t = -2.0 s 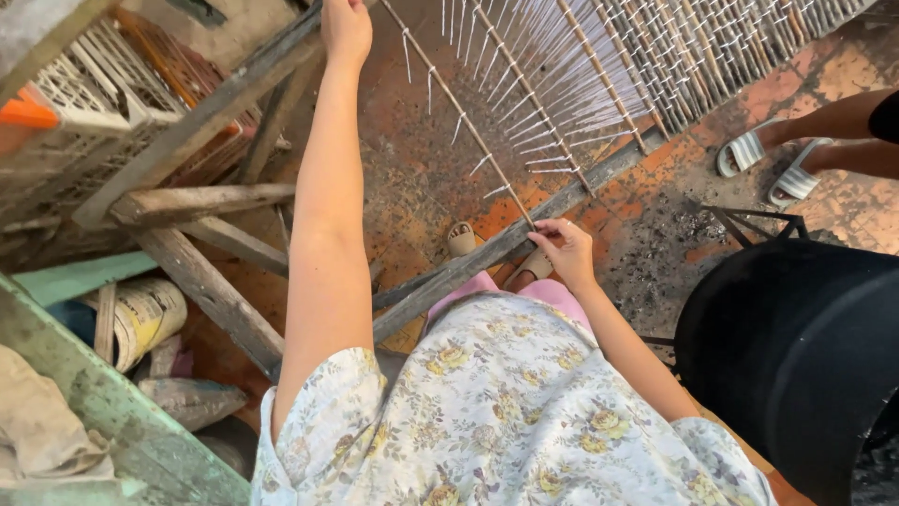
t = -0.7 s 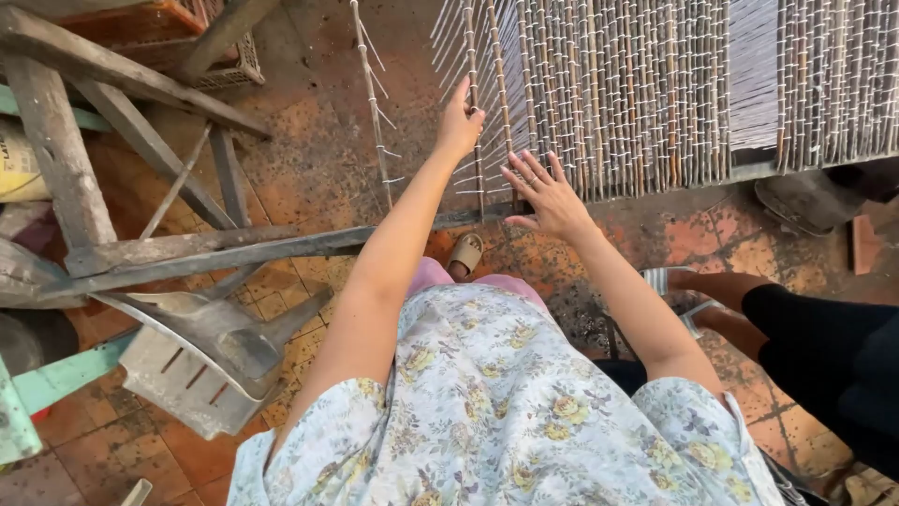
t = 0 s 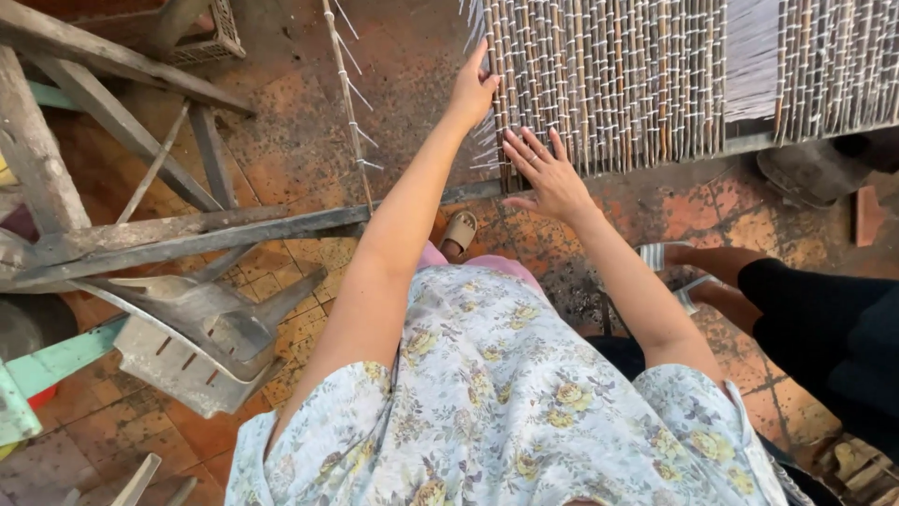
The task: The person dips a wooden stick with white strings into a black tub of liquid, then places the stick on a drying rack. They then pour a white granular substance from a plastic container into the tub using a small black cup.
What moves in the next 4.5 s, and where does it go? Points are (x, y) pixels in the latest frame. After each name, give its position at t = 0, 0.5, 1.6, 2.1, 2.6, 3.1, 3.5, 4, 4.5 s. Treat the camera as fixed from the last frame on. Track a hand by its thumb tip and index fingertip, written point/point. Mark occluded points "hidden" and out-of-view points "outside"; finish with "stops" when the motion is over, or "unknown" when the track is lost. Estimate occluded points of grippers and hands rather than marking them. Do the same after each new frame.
wooden stick with white strings: (347, 93) (347, 93) (391, 109) (454, 95) (476, 94) (476, 96) (494, 80) stops
left hand: (496, 75)/(484, 39) (501, 74)/(486, 38) (402, 97)/(400, 103) (462, 86)/(456, 98) (479, 77)/(470, 91) (479, 79)/(474, 93) (454, 105)/(450, 94) (449, 123)/(450, 110) (464, 121)/(466, 109)

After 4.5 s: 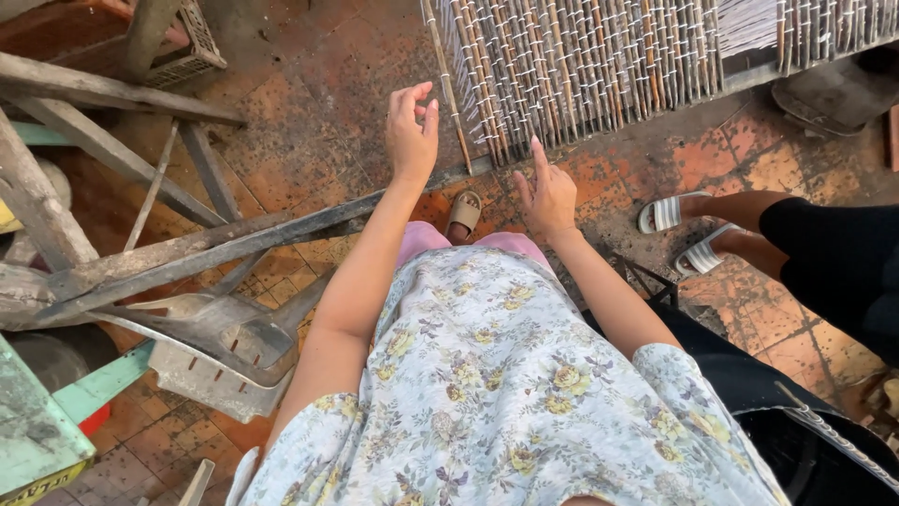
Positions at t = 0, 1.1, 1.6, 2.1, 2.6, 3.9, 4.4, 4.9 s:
left hand: (431, 102)/(432, 89) (475, 103)/(478, 90) (469, 101)/(474, 88) (477, 100)/(482, 87) (478, 94)/(483, 82) (487, 96)/(491, 82) (480, 97)/(484, 82) (455, 88)/(460, 74)
right hand: (517, 173)/(535, 141) (548, 160)/(577, 130) (562, 152)/(594, 124) (583, 143)/(622, 118) (599, 135)/(638, 112) (643, 111)/(682, 90) (646, 109)/(682, 90) (649, 107)/(683, 90)

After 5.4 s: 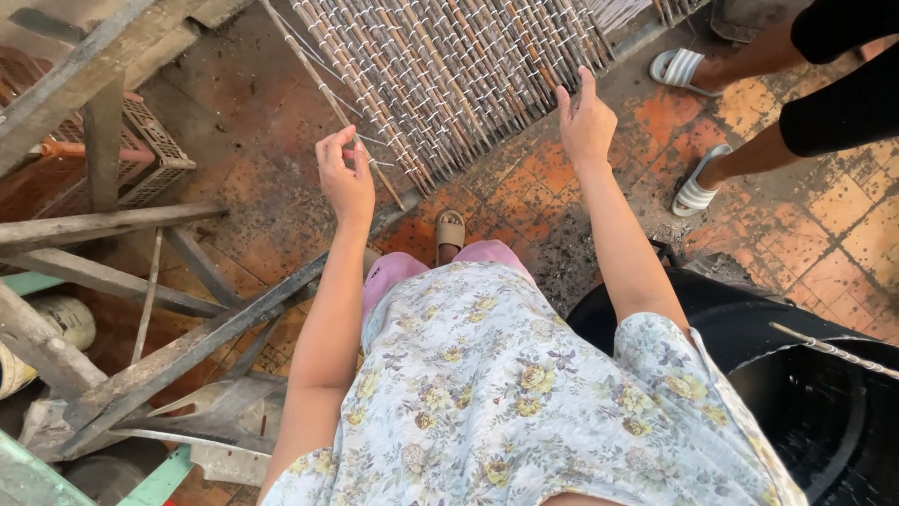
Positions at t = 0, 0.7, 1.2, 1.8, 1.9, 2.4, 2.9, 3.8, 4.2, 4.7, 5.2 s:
wooden stick with white strings: (323, 87) (323, 87) (325, 121) (343, 122) (344, 124) (354, 126) (356, 123) (353, 94) stops
left hand: (356, 143)/(355, 131) (351, 146)/(341, 131) (359, 144)/(345, 130) (377, 138)/(365, 125) (377, 137)/(365, 124) (376, 132)/(364, 118) (376, 130)/(364, 116) (406, 133)/(398, 111) (422, 122)/(414, 99) (436, 111)/(428, 88) (457, 109)/(450, 75)
right hand: (560, 89)/(583, 67) (571, 85)/(580, 67) (569, 88)/(580, 68) (440, 184)/(431, 140) (425, 204)/(409, 164) (419, 207)/(407, 163) (416, 203)/(399, 172) (451, 188)/(448, 150) (460, 183)/(458, 144) (463, 177)/(459, 140) (468, 171)/(467, 133)

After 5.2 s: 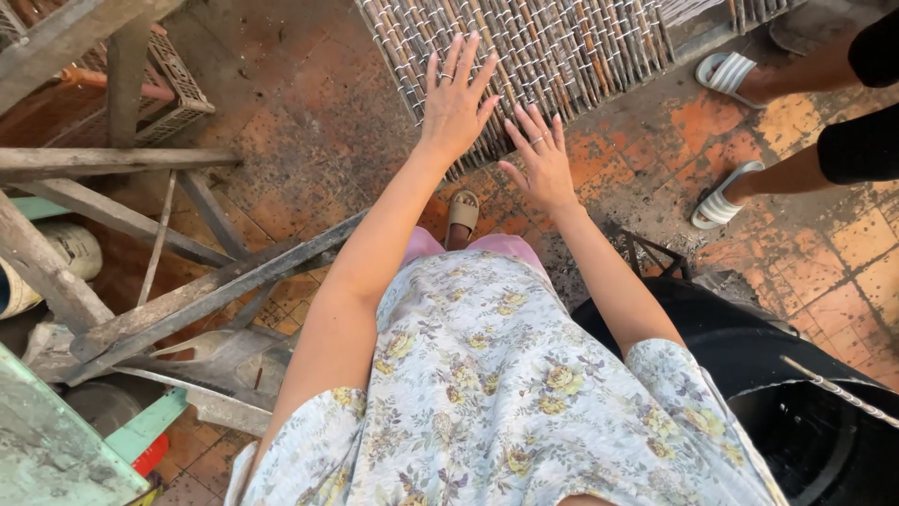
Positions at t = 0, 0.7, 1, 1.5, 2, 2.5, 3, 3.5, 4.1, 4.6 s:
left hand: (496, 94)/(495, 56) (523, 87)/(523, 45) (535, 83)/(537, 45) (558, 75)/(565, 32) (574, 67)/(578, 23) (586, 58)/(591, 19) (602, 47)/(604, 7) (608, 43)/outside (439, 120)/(430, 71) (443, 158)/(449, 123)
right hand: (498, 161)/(504, 121) (516, 144)/(528, 104) (526, 140)/(541, 99) (541, 128)/(564, 86) (545, 127)/(568, 84) (560, 112)/(593, 72) (559, 110)/(590, 70) (559, 104)/(589, 68) (553, 217)/(578, 200) (448, 365)/(458, 367)

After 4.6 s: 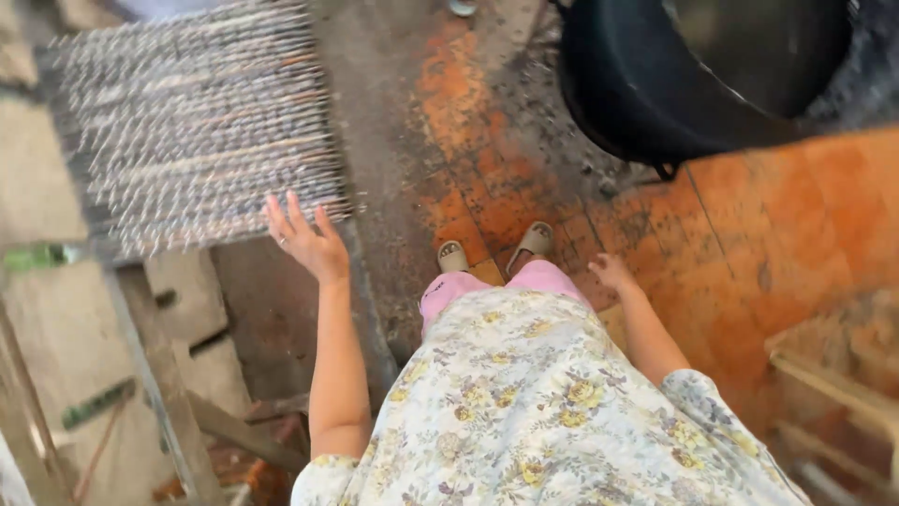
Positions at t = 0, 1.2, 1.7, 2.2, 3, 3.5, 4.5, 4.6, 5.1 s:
left hand: (324, 209)/(295, 197) outside outside outside outside outside outside outside outside
right hand: (586, 265)/(596, 256) (750, 425)/(756, 424) outside outside outside outside outside outside outside

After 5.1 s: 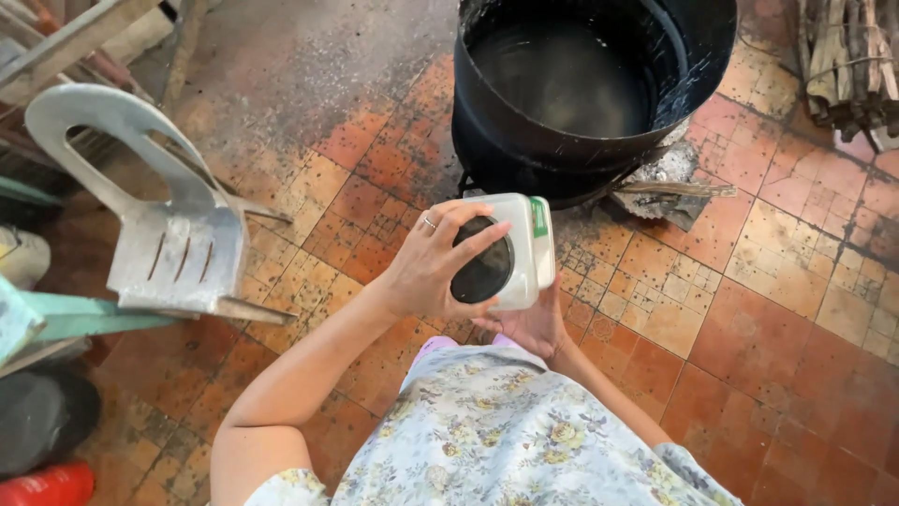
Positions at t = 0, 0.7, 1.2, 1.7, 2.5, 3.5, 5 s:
clear plastic container with green label: (513, 253) (682, 47) (716, 23) (705, 25) outside outside outside
round black cup-like lid: (478, 260) (641, 5) outside outside outside outside outside
left hand: (503, 302)/(515, 230) (664, 32)/outside outside outside outside outside outside
right hand: (569, 267)/(495, 257) (665, 109)/(641, 93) (696, 66)/(690, 52) (683, 66)/(686, 60) (701, 40)/(685, 34) outside outside

